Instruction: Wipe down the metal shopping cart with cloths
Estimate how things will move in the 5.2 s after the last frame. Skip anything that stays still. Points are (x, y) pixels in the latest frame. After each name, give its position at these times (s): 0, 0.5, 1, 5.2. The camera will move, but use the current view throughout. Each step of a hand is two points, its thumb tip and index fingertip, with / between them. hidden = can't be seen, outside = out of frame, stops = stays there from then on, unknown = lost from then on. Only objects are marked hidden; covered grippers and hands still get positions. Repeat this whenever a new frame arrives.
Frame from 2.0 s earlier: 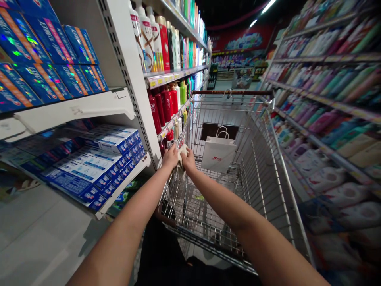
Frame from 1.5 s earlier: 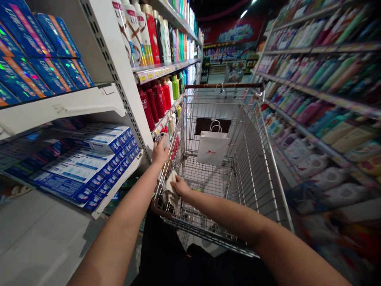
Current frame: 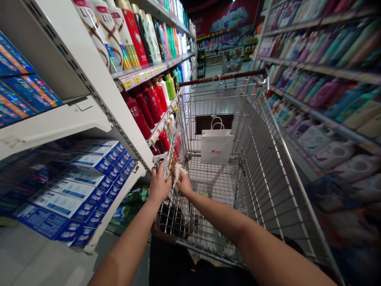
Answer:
cream cloth: (178, 174) (174, 161) (176, 148) (175, 155)
grey patterned cloth: (161, 163) (161, 157) (165, 147) (165, 147)
left hand: (168, 176)/(164, 160) (170, 168)/(164, 154) (171, 149)/(172, 147) (168, 147)/(172, 149)
right hand: (177, 182)/(176, 168) (175, 166)/(174, 155) (175, 155)/(177, 144) (174, 164)/(173, 150)

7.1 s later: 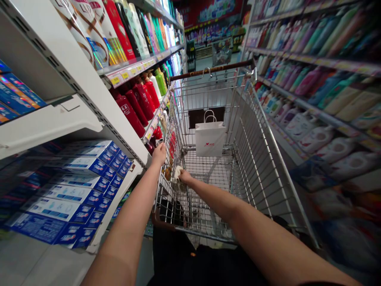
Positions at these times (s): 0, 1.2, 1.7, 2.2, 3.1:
cream cloth: (177, 174) (169, 152) (182, 159) (277, 142) (278, 145)
grey patterned cloth: (160, 144) (158, 145) (157, 142) (232, 150) (253, 171)
left hand: (164, 145)/(165, 143) (163, 145)/(165, 143) (162, 147)/(162, 142) (230, 144)/(234, 136) (250, 163)/(254, 157)
right hand: (177, 176)/(174, 170) (168, 159)/(167, 147) (182, 165)/(179, 157) (284, 143)/(277, 132) (276, 148)/(279, 137)

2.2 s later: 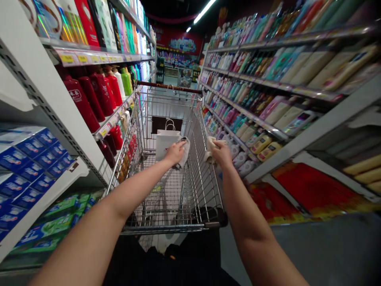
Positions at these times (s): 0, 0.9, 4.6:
grey patterned cloth: (183, 153) (196, 171) (194, 178)
left hand: (182, 147)/(186, 142) (195, 164)/(198, 160) (198, 170)/(201, 168)

